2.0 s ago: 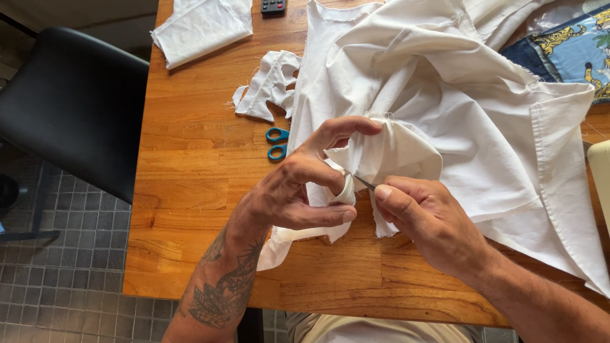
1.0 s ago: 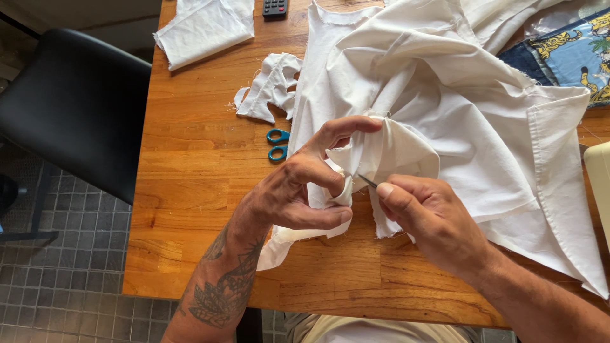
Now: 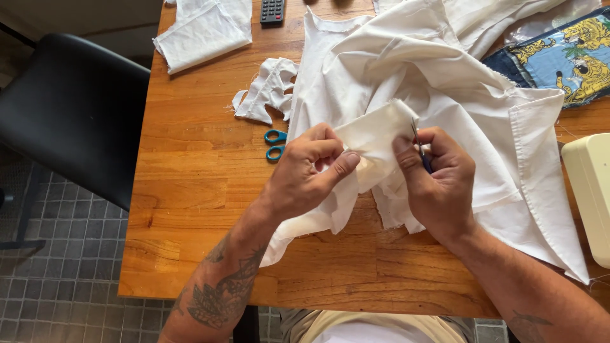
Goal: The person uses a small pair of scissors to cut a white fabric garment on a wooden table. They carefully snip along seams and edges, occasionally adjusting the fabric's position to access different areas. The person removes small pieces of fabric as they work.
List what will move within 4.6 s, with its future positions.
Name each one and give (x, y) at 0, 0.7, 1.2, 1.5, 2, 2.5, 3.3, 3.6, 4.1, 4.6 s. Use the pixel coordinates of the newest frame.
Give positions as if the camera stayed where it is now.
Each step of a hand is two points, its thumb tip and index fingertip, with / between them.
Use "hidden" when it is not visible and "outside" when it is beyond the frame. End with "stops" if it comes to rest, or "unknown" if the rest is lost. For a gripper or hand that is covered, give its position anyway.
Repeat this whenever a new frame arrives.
small blue-handled thread snips: (422, 152) (399, 174) (382, 189) (382, 191) (382, 190) (383, 187) (384, 191) (393, 188) (443, 134) (473, 174)
left hand: (357, 157)/(340, 173) (354, 183)/(325, 193) (351, 188)/(335, 191) (357, 188)/(337, 190) (360, 183)/(338, 192) (355, 183)/(334, 192) (345, 196)/(331, 202) (342, 202)/(329, 203) (336, 182)/(319, 190) (344, 209)/(374, 197)
right hand: (398, 138)/(400, 150) (390, 170)/(382, 195) (368, 191)/(387, 210) (368, 191)/(386, 210) (370, 193)/(387, 206) (371, 187)/(396, 210) (371, 189)/(397, 214) (367, 194)/(397, 210) (412, 125)/(425, 143) (458, 150)/(443, 155)

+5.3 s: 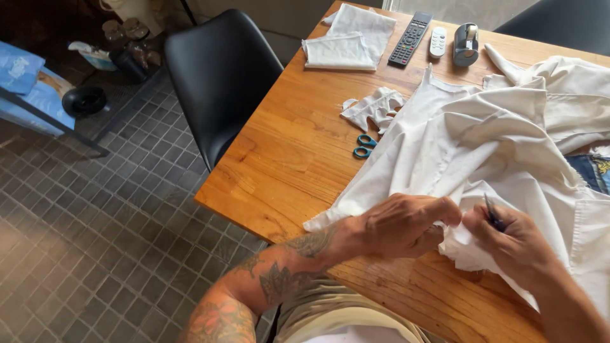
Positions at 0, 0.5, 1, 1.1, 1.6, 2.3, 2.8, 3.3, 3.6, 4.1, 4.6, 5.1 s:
white fabric garment: (472, 171) (514, 189) (480, 176) (460, 183) (444, 197) (445, 195) (444, 195) (447, 206) stops
small blue-handled thread snips: (495, 215) (605, 194) (560, 265) (519, 287) (488, 320) (488, 314) (494, 325) (477, 306) (464, 314) (440, 328) (444, 324) (447, 326)
left hand: (435, 228)/(452, 219) (432, 161)/(438, 163) (311, 142)/(316, 145) (305, 216)/(312, 166) (444, 287)/(434, 270) (423, 267)/(417, 273) (409, 281)/(427, 273) (429, 286)/(426, 289) (432, 287)/(432, 284) (436, 294)/(439, 284) (439, 296)/(441, 285) (440, 299)/(441, 283)
right hand: (466, 218)/(490, 240) (547, 168)/(590, 208) (519, 235)/(555, 276) (477, 243)/(509, 284) (454, 296)/(479, 331) (448, 292)/(475, 325) (448, 300)/(476, 334) (450, 285)/(469, 314) outside (445, 328)/outside (451, 318)/outside (454, 322)/outside

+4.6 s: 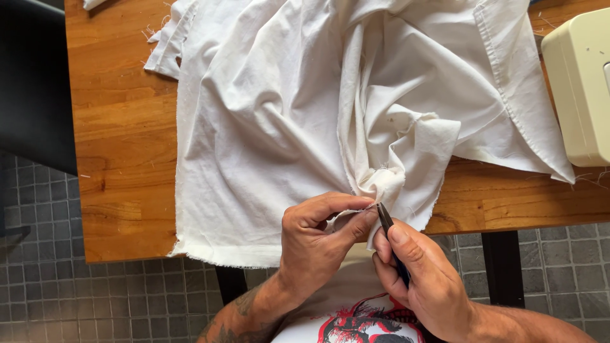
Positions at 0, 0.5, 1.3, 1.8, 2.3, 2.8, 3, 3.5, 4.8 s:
white fabric garment: (343, 105) (342, 106) (335, 109) (343, 108) (334, 109) (342, 107) (342, 108) (342, 116) (324, 142)
small blue-handled thread snips: (392, 236) (395, 237) (425, 259) (438, 185) (440, 237) (418, 246) (413, 241) (480, 152) (482, 97)
left hand: (374, 215)/(370, 203) (376, 217)/(368, 203) (344, 248)/(345, 249) (351, 216)/(352, 221) (337, 221)/(327, 223) (371, 221)/(357, 217) (363, 192)/(397, 168) (287, 151)/(306, 129) (297, 88)/(279, 57)
right hand: (394, 231)/(384, 263) (399, 232)/(389, 262) (377, 227)/(413, 250) (389, 193)/(427, 199) (388, 217)/(425, 238) (377, 252)/(414, 255) (374, 253)/(399, 254) (418, 144)/(459, 121) (466, 114)/(499, 93)

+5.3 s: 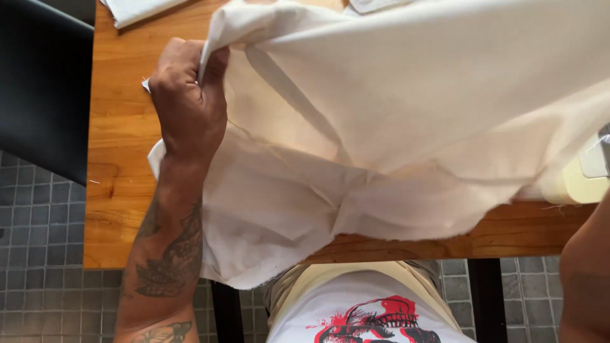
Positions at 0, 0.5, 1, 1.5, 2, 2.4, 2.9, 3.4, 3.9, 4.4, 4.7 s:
white fabric garment: (362, 133) (325, 133) (318, 138) (330, 112) (317, 15) (314, 104) (316, 112) stops
small blue-handled thread snips: (474, 116) (474, 95) (474, 77) (470, 122) (466, 174) (461, 225) (388, 221) (452, 208) (459, 218) (464, 180) (450, 178)
left hand: (226, 45)/(216, 70) (204, 51)/(196, 30) (337, 37)/outside outside outside (197, 180)/(181, 163) (344, 192)/(339, 189) (333, 193)/(327, 189) (358, 200)/(363, 219) (363, 208)/(356, 230) (365, 206)/(375, 214)

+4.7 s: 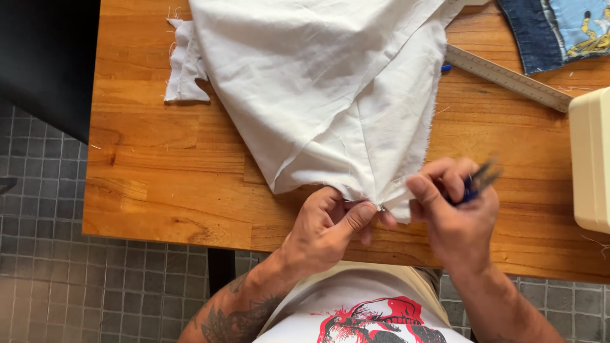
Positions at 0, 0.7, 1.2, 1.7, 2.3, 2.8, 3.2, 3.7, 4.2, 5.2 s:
white fabric garment: (329, 91) (325, 98) (324, 96) (325, 101) (324, 101) (321, 101) (324, 99) (322, 99) (324, 98) (327, 97)
small blue-handled thread snips: (475, 185) (421, 212) (389, 228) (386, 220) (388, 213) (379, 228) (375, 218) stops
left hand: (375, 206)/(386, 214) (364, 203)/(384, 197) (353, 193)/(378, 184) (359, 203)/(381, 190) (356, 204)/(384, 186) (346, 210)/(364, 217) (349, 210)/(351, 229) (357, 212)/(338, 236) (359, 214)/(367, 226) (352, 219)/(372, 202)
right hand: (414, 181)/(456, 196) (435, 246)/(432, 246) (376, 233)/(380, 227) (378, 225)/(383, 242) (386, 224)/(382, 245) (381, 238)/(384, 258) (383, 224)/(375, 254) (382, 223)/(379, 256) stops

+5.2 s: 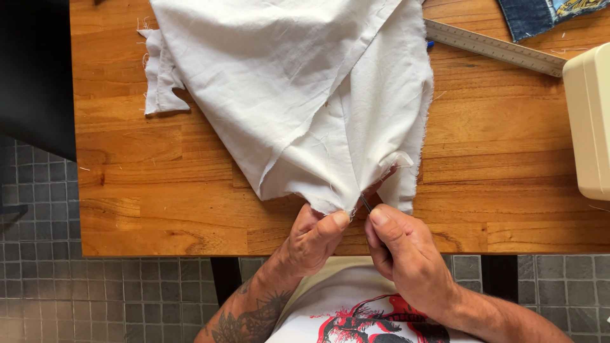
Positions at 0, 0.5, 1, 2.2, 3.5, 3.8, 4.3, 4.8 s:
small blue-handled thread snips: (370, 211) (368, 212) (371, 215) (369, 227) (414, 209) (421, 213) (375, 230) (367, 218)
left hand: (345, 214)/(364, 194) (343, 216)/(359, 207) (341, 219)/(357, 207) (334, 238)/(345, 224) (344, 205)/(352, 224) (346, 205)/(357, 219) (341, 220)/(348, 233) (351, 220)/(372, 184)
right hand: (377, 214)/(379, 249) (375, 213)/(372, 247) (375, 212)/(372, 245) (371, 219)/(366, 252) (386, 199)/(387, 189) (391, 199)/(395, 190) (378, 224)/(374, 257) (372, 222)/(384, 253)

